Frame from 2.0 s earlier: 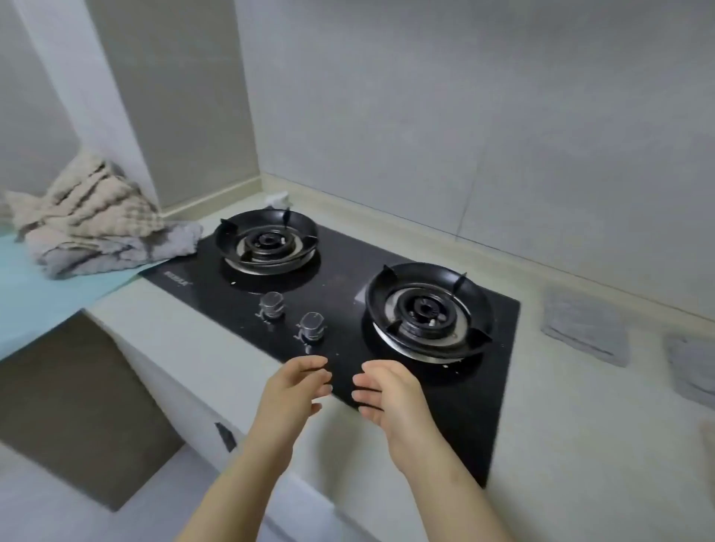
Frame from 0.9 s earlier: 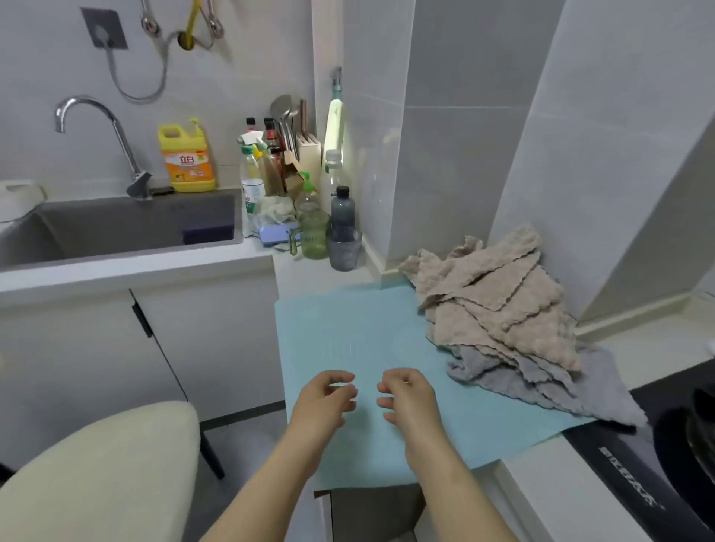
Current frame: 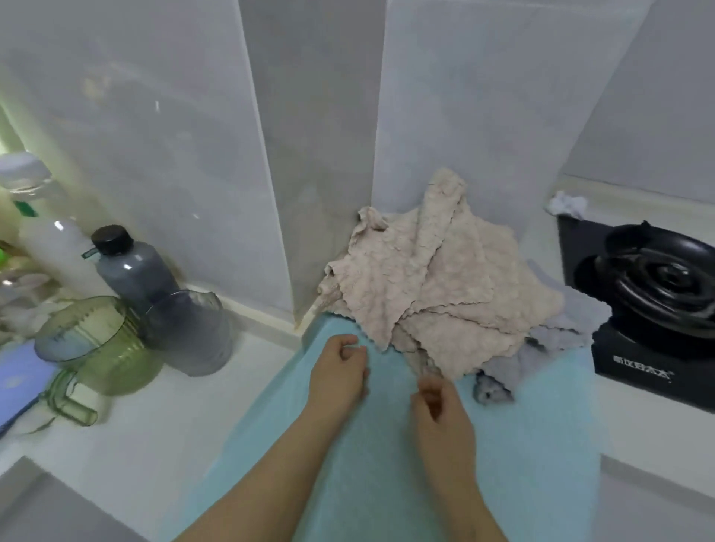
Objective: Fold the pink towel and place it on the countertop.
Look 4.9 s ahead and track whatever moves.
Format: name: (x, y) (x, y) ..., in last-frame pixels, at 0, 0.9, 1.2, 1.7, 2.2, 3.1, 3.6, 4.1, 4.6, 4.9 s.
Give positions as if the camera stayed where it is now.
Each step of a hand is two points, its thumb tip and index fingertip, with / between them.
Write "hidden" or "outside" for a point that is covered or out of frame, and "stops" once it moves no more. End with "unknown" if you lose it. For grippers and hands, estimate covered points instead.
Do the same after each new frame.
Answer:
pink textured towel: (400, 255) (412, 303) (423, 341) (424, 332) (421, 374) (406, 418) (407, 418) (412, 401) (412, 400) (416, 391)
left hand: (361, 346)/(361, 339) (368, 390)/(353, 402) (366, 435)/(354, 453) (358, 362)/(359, 326) (328, 399)/(329, 411) (340, 346)/(322, 381) (362, 388)/(375, 368) (340, 359)/(348, 341) (325, 348)/(345, 345) (319, 342)/(342, 329)
right hand: (413, 393)/(412, 384) (419, 430)/(416, 420) (419, 420)/(417, 414) (403, 412)/(422, 379) (451, 436)/(429, 441) (445, 424)/(435, 428) (426, 427)/(420, 392) (452, 409)/(458, 395) (478, 432)/(475, 424) (492, 422)/(500, 390)

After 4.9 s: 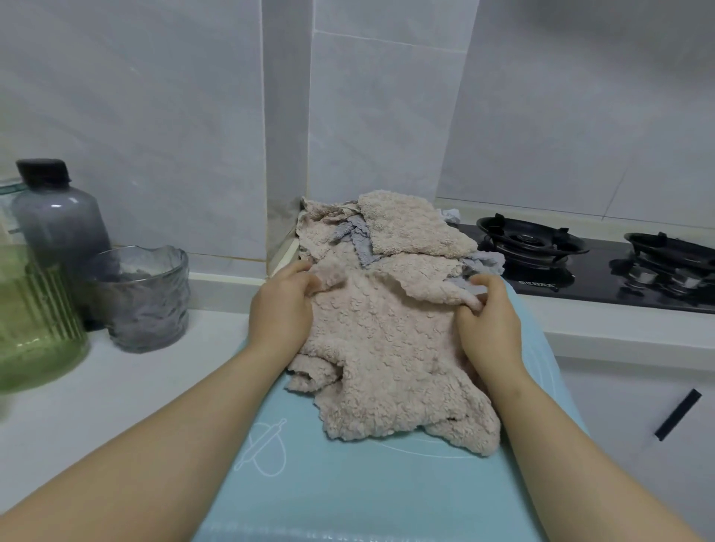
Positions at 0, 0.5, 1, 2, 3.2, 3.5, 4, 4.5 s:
pink textured towel: (385, 355) (389, 365) (387, 361) (395, 350) (404, 347) (400, 352) (411, 380) (402, 405)
left hand: (296, 287)/(315, 276) (294, 309)/(313, 292) (302, 291)/(315, 280) (277, 324)/(283, 292) (290, 344)/(286, 345) (267, 340)/(275, 330) (270, 377)/(290, 380) (267, 376)/(273, 379)
right hand: (469, 307)/(465, 280) (475, 322)/(475, 308) (454, 326)/(466, 307) (485, 397)/(462, 383) (528, 381)/(513, 366) (531, 366)/(536, 368) (573, 381)/(589, 401) (547, 377)/(559, 400)

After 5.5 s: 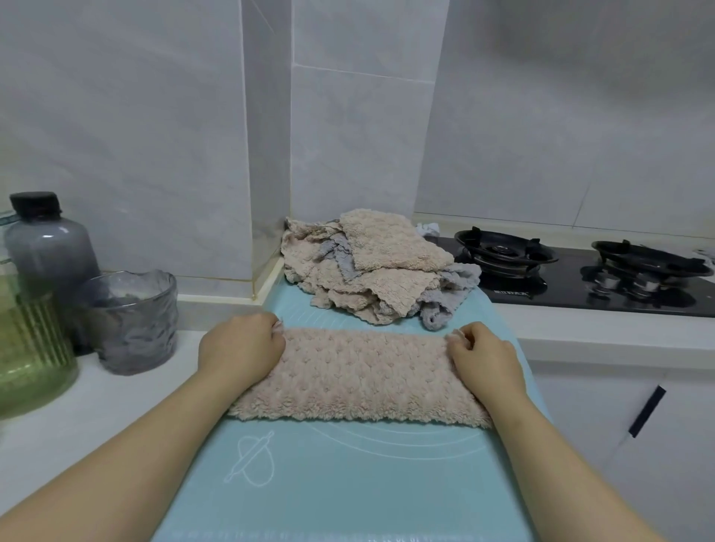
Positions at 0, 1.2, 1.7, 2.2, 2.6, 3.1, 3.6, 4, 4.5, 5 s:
pink textured towel: (366, 374) (366, 376) (365, 367) (366, 371) (374, 371) (374, 373) (307, 366) (299, 363) (309, 368) (305, 368)
left hand: (272, 319)/(266, 339) (283, 334)/(279, 313) (277, 312)/(272, 314) (263, 310)/(261, 300) (368, 381)/(377, 346) (355, 357)/(356, 309) (266, 290)/(276, 296) (265, 330)/(268, 321) (298, 352)/(298, 310) (291, 356)/(299, 328)
right hand: (453, 333)/(453, 341) (455, 332)/(453, 328) (466, 330)/(452, 321) (468, 320)/(465, 305) (449, 357)/(471, 361) (450, 353)/(472, 357) (306, 287)/(301, 300) (336, 317)/(332, 323) (310, 350)/(316, 313) (310, 358)/(323, 328)

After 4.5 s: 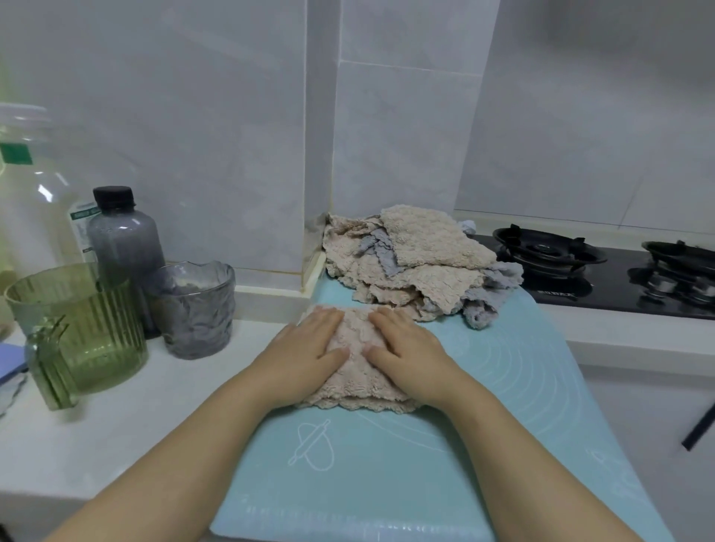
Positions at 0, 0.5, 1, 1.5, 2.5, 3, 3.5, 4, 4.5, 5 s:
pink textured towel: (357, 360) (354, 362) (358, 358) (355, 337) outside outside outside outside outside outside
left hand: (348, 344)/(346, 303) (343, 348)/(347, 321) (347, 347)/(337, 324) (339, 344)/(329, 339) outside outside outside outside outside outside
right hand: (360, 342)/(364, 306) (361, 350)/(370, 322) (375, 344)/(398, 351) (368, 352)/(387, 356) outside outside outside outside outside outside

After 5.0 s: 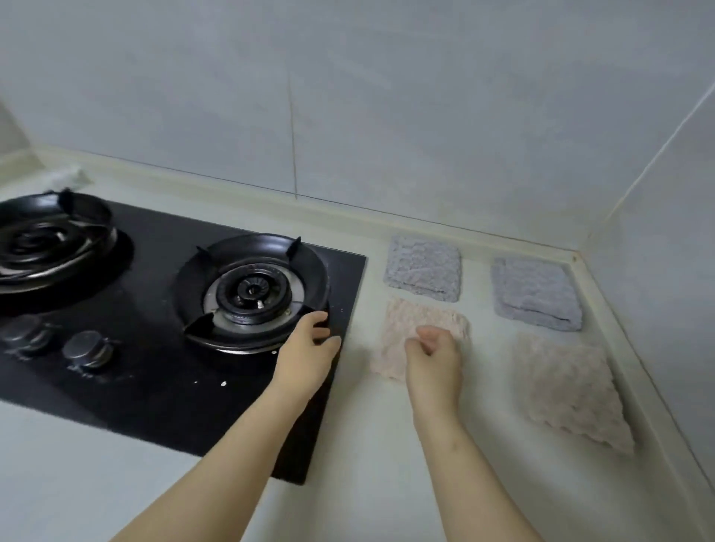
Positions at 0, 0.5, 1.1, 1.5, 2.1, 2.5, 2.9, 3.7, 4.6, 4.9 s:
left hand: (332, 336)/(326, 314) outside outside outside outside outside outside outside outside outside
right hand: (407, 338)/(408, 323) outside outside outside outside outside outside outside outside outside

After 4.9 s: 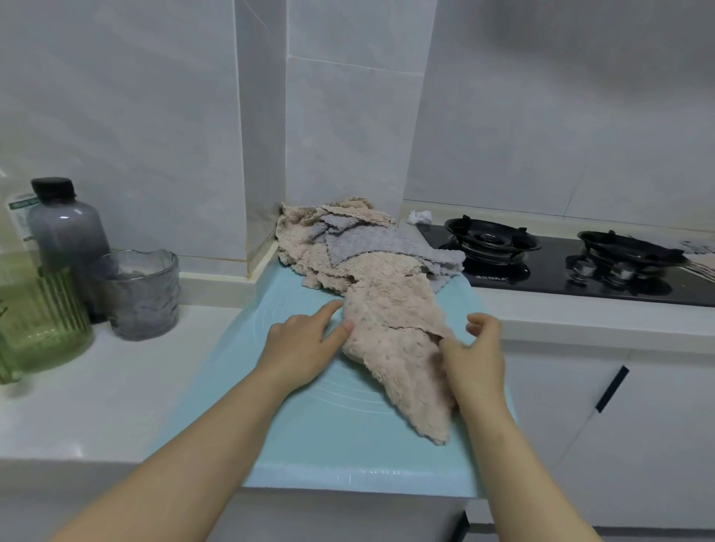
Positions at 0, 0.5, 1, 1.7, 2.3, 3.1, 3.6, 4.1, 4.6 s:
pink textured towel: (397, 341) (387, 343) (361, 383) (356, 383) (361, 375) (358, 333) (357, 337) (355, 329) (356, 328)
left hand: (348, 316)/(341, 295) (324, 319)/(324, 311) (311, 321)/(310, 303) (303, 326)/(286, 337) (302, 312)/(302, 299) (299, 255)/(303, 233) (321, 288)/(327, 267) (320, 326)/(325, 309) (301, 391)/(303, 373)
right hand: (445, 335)/(460, 311) (421, 347)/(418, 347) (380, 344)/(401, 317) (415, 341)/(419, 307) (418, 330)/(421, 306) (437, 254)/(426, 261) (391, 292)/(388, 290) (391, 309)/(389, 308) (383, 405)/(373, 372)

